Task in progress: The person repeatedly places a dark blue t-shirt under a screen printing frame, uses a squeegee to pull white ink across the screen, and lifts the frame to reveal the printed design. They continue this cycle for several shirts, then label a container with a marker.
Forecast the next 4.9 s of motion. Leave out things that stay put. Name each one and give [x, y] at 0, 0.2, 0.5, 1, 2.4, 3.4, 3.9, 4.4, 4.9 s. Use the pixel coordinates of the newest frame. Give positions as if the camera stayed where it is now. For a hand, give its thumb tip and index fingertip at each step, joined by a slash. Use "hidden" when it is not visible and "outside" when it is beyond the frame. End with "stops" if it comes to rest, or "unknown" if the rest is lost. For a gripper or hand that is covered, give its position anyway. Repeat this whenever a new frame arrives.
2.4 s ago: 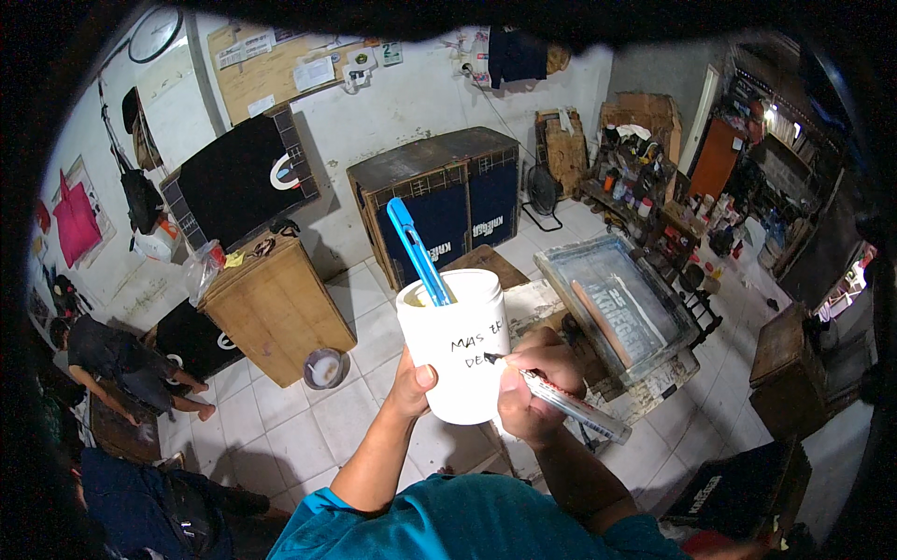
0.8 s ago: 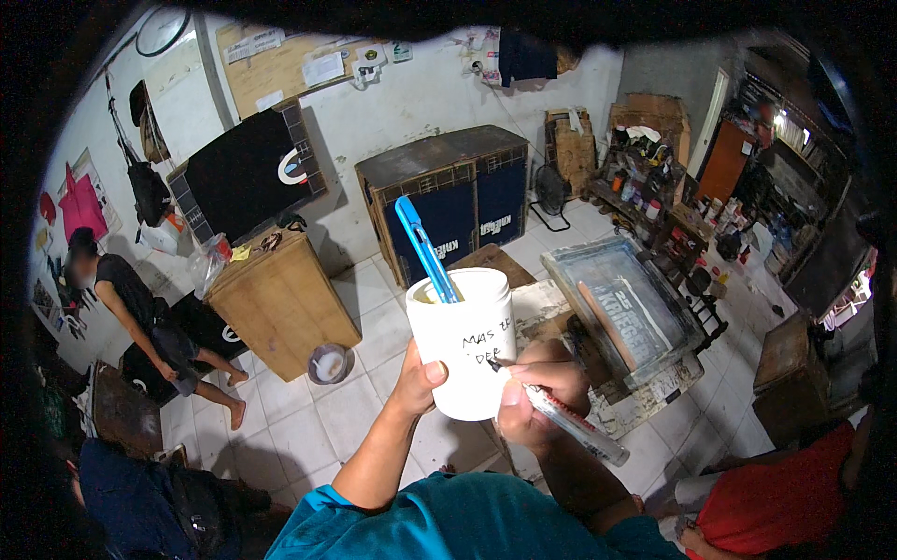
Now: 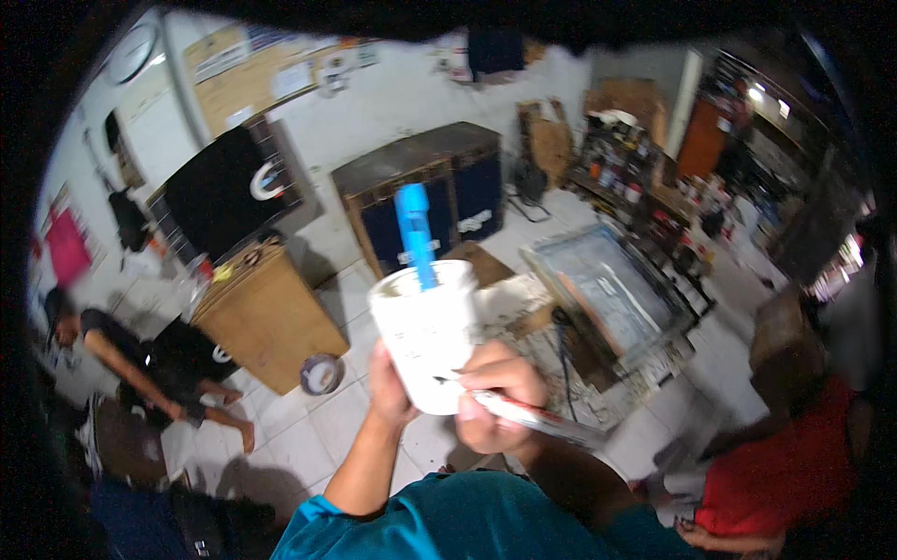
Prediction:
white plastic ink tub with blue spatula: [428, 340] [402, 331] [417, 328] [453, 334] [513, 357] [509, 359] [506, 364] stops
white marker pen: [526, 413] [506, 416] [553, 407] [632, 374] [642, 356] [649, 371] [646, 377] [650, 366] [649, 365]
left hand: [374, 344]/[414, 314] [340, 342]/[380, 310] [359, 343]/[388, 304] [404, 351]/[431, 305] [447, 363]/[489, 325] [440, 364]/[484, 325] [440, 371]/[486, 326] stops
right hand: [462, 401]/[468, 381] [444, 397]/[451, 384] [500, 384]/[515, 372] [598, 362]/[608, 348] [597, 365]/[595, 344] [593, 370]/[601, 351] [581, 378]/[591, 356] [597, 369]/[600, 352] [597, 369]/[600, 348]

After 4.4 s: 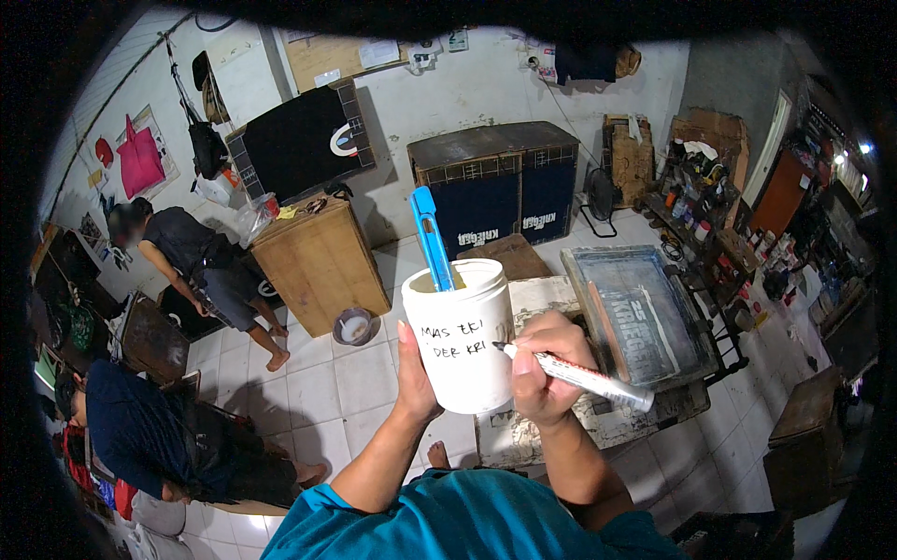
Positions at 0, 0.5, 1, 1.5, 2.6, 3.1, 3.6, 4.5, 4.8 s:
white plastic ink tub with blue spatula: [460, 339] [461, 338] [460, 339] [456, 339] [454, 339] [458, 339] [454, 343] [470, 347] [478, 350]
left hand: [391, 322]/[453, 298] [394, 322]/[454, 297] [392, 322]/[450, 297] [390, 325]/[444, 295] [383, 326]/[438, 296] [385, 326]/[436, 295] [380, 327]/[432, 296] [404, 333]/[433, 311] [415, 340]/[434, 322]
right hand: [515, 357]/[526, 342] [516, 357]/[526, 338] [524, 355]/[532, 337] [512, 356]/[518, 340] [512, 353]/[520, 338] [517, 350]/[526, 336] [540, 347]/[546, 340] [553, 377]/[551, 383] [557, 364]/[559, 370]

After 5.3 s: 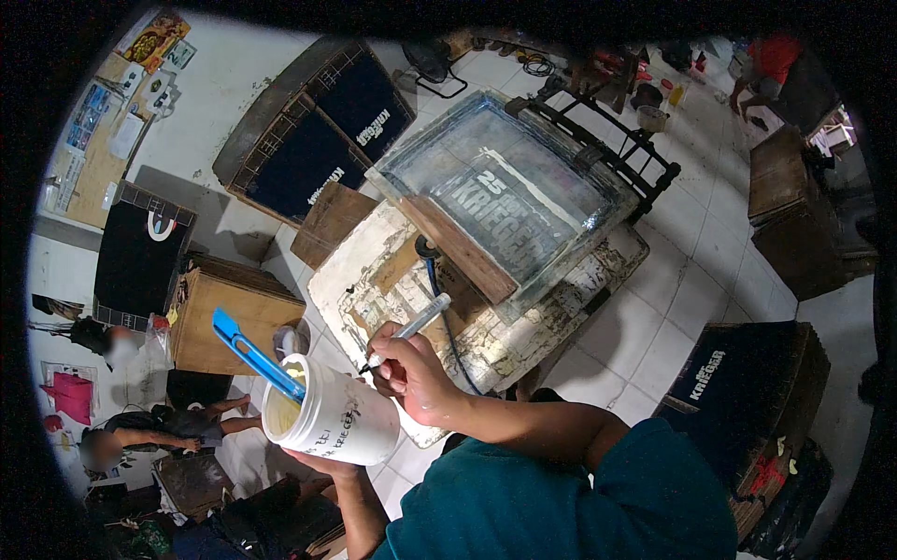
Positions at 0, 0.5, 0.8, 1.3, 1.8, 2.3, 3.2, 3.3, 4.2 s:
white plastic ink tub with blue spatula: [331, 413] [336, 397] [344, 383] [358, 392] [425, 381] [442, 360] stops
white marker pen: [411, 329] [413, 299] [419, 289] [458, 326] [520, 383] [535, 363] [248, 398] [230, 410] [175, 399]
black marker cap: hidden hidden hidden hidden hidden hidden [256, 396] [239, 411] [189, 410]
left hand: [269, 442]/[277, 384] [274, 438]/[277, 377] [297, 440]/[311, 366] [402, 432]/[377, 375] [446, 400]/[410, 363] [398, 371]/[380, 341] [255, 400]/[254, 390] [239, 415]/[237, 405] [191, 412]/[187, 406]
right hand: [378, 340]/[380, 348] [385, 308]/[384, 323] [394, 291]/[400, 309] [442, 322]/[436, 331] [500, 378]/[507, 381] [512, 362]/[517, 361] [241, 404]/[243, 395] [225, 416]/[226, 410] [177, 412]/[179, 407]

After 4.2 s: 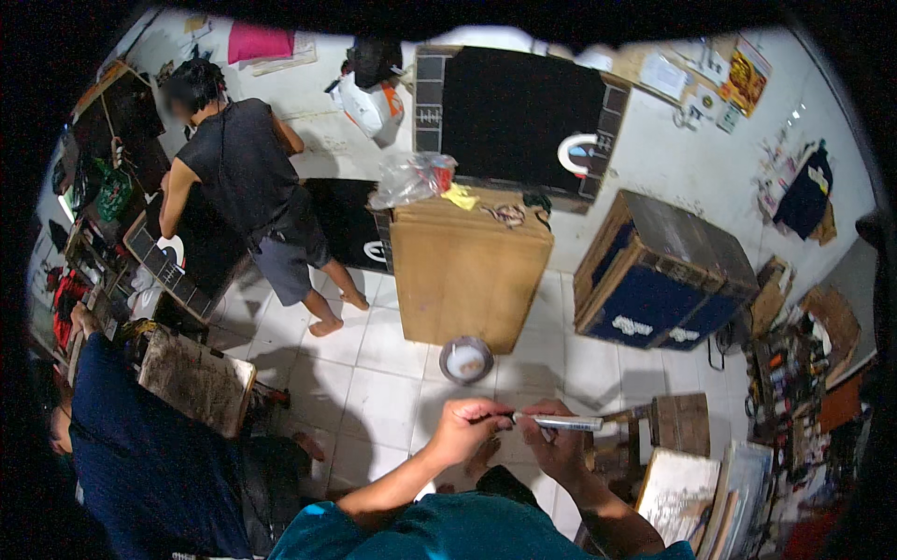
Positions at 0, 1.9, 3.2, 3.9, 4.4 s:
white plastic ink tub with blue spatula: outside outside outside [678, 550] [696, 559]
left hand: [505, 424]/[510, 410] [388, 69]/[378, 64] [679, 512]/[686, 511] [634, 556]/[639, 541] [625, 523]/[613, 512]
right hand: [522, 423]/[527, 418] [719, 325]/[744, 329] outside outside outside

